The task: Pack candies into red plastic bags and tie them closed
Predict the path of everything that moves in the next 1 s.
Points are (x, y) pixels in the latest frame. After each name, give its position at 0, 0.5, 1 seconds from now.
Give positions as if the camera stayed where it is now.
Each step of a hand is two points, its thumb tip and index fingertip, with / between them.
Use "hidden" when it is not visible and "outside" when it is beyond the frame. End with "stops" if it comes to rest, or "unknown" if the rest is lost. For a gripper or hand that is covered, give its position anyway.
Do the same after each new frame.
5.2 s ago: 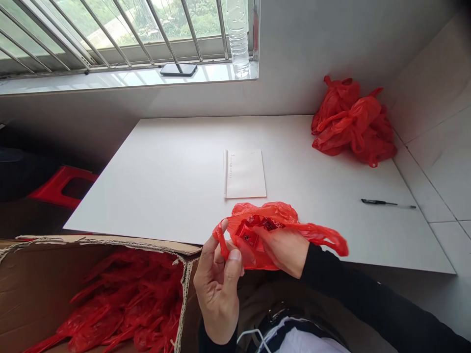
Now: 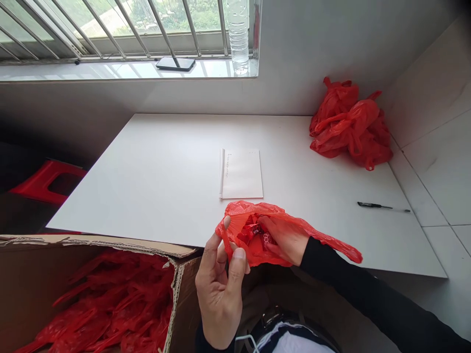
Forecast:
right hand: (272, 243)/(255, 219) (266, 239)/(264, 234) (259, 225)/(255, 228)

